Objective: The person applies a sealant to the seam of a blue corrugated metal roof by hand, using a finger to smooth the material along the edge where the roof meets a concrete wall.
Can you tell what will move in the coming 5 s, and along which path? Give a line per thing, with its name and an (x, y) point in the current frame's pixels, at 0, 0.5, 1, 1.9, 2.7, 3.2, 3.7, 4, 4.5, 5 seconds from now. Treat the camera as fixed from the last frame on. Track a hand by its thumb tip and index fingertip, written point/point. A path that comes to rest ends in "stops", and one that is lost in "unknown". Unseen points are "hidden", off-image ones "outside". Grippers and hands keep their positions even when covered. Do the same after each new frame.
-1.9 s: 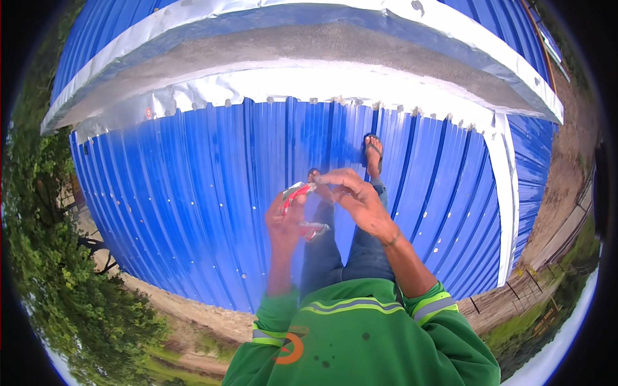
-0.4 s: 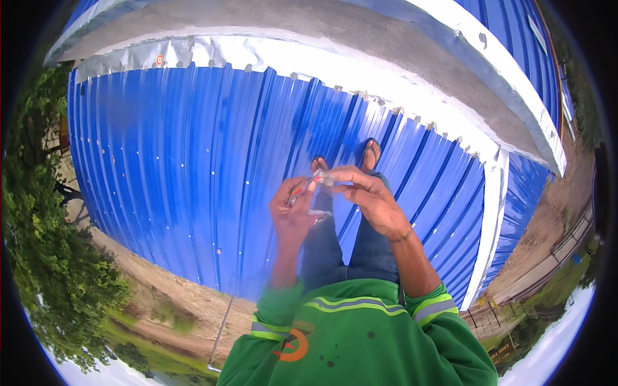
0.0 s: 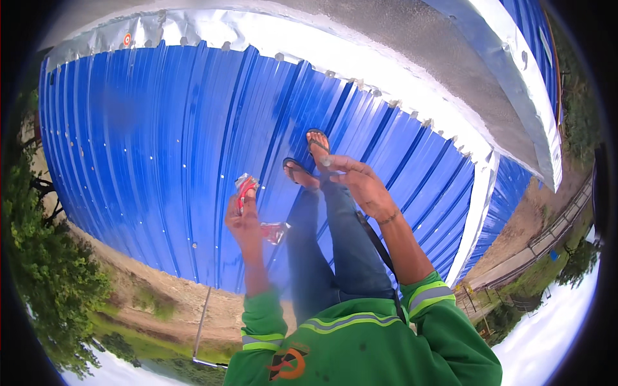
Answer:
red and silver sealant pouch: (244, 200) (259, 131) (226, 123) (213, 142) (207, 165) (207, 165) (223, 145) (222, 145) (217, 131) (220, 122)
left hand: (251, 195)/(253, 194) (264, 127)/(265, 127) (233, 119)/(232, 119) (219, 136)/(218, 134) (211, 159)/(211, 158) (211, 158)/(210, 157) (229, 139)/(229, 135) (227, 136)/(228, 134) (223, 129)/(220, 118) (237, 123)/(236, 115)
right hand: (342, 177)/(326, 161) (322, 93)/(318, 78) (320, 79)/(311, 65) (329, 74)/(317, 61) (328, 72)/(312, 62) (335, 64)/(320, 52) (289, 108)/(275, 93) (257, 132)/(238, 123) (248, 135)/(247, 109) (246, 127)/(250, 102)

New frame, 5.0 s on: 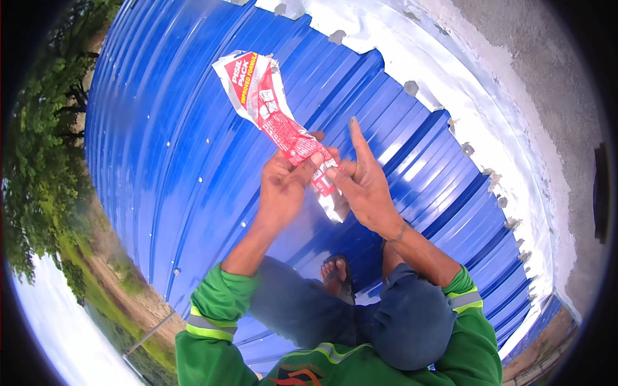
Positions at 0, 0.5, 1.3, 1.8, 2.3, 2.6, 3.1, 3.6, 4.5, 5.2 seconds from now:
red and silver sealant pouch: (283, 132) (271, 134) (277, 156) (254, 162) (247, 180) (246, 188) (249, 190) (216, 186) (199, 200) (197, 218)
left hand: (319, 152)/(321, 136) (285, 139)/(299, 133) (283, 149)/(294, 136) (265, 167)/(272, 161) (261, 177)/(266, 172) (264, 185)/(270, 175) (266, 185)/(274, 181) (227, 179)/(233, 180) (208, 195)/(218, 193) (204, 212)/(214, 207)
right hand: (332, 172)/(358, 127) (322, 174)/(346, 123) (320, 200)/(335, 145) (318, 201)/(325, 149) (324, 183)/(300, 154) (316, 185)/(295, 162) (317, 188)/(294, 166) (382, 175)/(367, 153) (462, 146)/(451, 122) (462, 151)/(456, 127)

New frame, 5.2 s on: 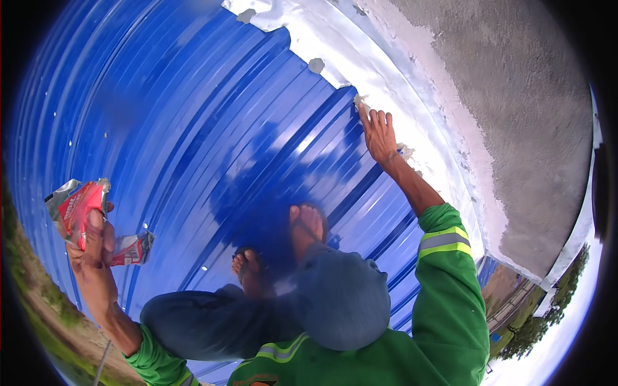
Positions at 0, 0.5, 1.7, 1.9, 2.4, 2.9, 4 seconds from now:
red and silver sealant pouch: (85, 220) (86, 227) (86, 221) (84, 221) (92, 206) (91, 211) (163, 151)
left hand: (90, 211)/(101, 205) (91, 217)/(105, 215) (93, 211)/(106, 208) (93, 213)/(105, 211) (98, 202)/(109, 202) (97, 208)/(107, 206) (182, 144)/(187, 141)
right hand: (369, 127)/(363, 103) (359, 125)/(357, 102) (369, 126)/(357, 102) (372, 133)/(364, 109) (367, 127)/(356, 102) (371, 126)/(358, 103) (251, 165)/(219, 127)

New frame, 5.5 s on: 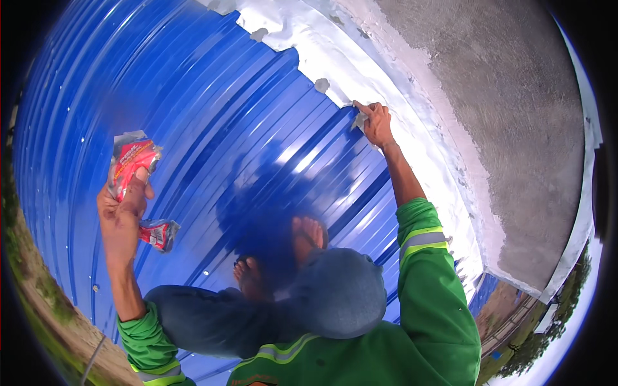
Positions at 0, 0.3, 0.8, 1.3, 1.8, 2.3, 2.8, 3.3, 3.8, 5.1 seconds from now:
red and silver sealant pouch: (128, 179) (126, 180) (126, 176) (122, 177) (117, 178) (121, 176) (122, 180) (122, 181) (122, 180) (122, 189)
left hand: (139, 171)/(146, 188) (139, 172)/(146, 188) (138, 170)/(140, 189) (136, 172)/(138, 193) (132, 173)/(134, 193) (133, 171)/(137, 193) (134, 172)/(137, 194) (135, 174)/(136, 195) (135, 175)/(137, 196) (133, 181)/(136, 205)
right hand: (369, 122)/(356, 104) (377, 120)/(360, 102) (372, 112)/(357, 101) (378, 126)/(361, 108) (372, 117)/(359, 104) (377, 126)/(358, 107) (381, 133)/(372, 108) (374, 133)/(360, 111) (376, 135)/(366, 111) (375, 138)/(359, 119)

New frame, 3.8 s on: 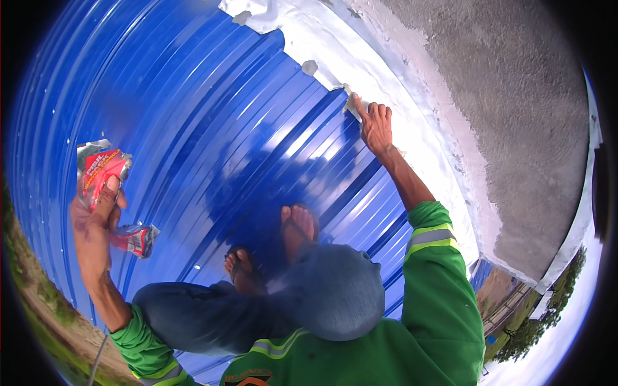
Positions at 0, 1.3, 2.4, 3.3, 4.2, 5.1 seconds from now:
red and silver sealant pouch: (99, 185) (99, 195) (100, 203) (117, 192) (138, 164) (109, 180)
left hand: (111, 179)/(115, 200) (109, 186)/(115, 209) (111, 190)/(120, 220) (130, 184)/(139, 184) (150, 164)/(156, 156) (118, 178)/(124, 187)
right hand: (368, 120)/(357, 95) (367, 122)/(350, 103) (369, 119)/(354, 97) (349, 131)/(343, 99) (229, 181)/(196, 162) (358, 126)/(354, 97)

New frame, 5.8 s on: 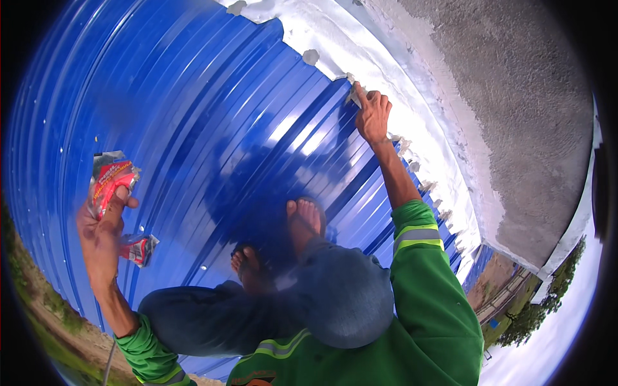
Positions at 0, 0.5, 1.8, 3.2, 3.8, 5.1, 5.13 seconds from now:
red and silver sealant pouch: (108, 194) (110, 195) (114, 204) (112, 223) (114, 215) (152, 187) (152, 187)
left hand: (120, 188)/(126, 191) (121, 190)/(125, 189) (124, 200)/(130, 200) (125, 217)/(131, 213) (125, 208)/(131, 215) (169, 179)/(172, 171) (169, 179)/(172, 172)
right hand: (368, 109)/(358, 84) (358, 117)/(354, 92) (378, 107)/(351, 94) (389, 93)/(378, 68) (380, 91)/(360, 72) (238, 190)/(199, 167) (236, 190)/(200, 166)

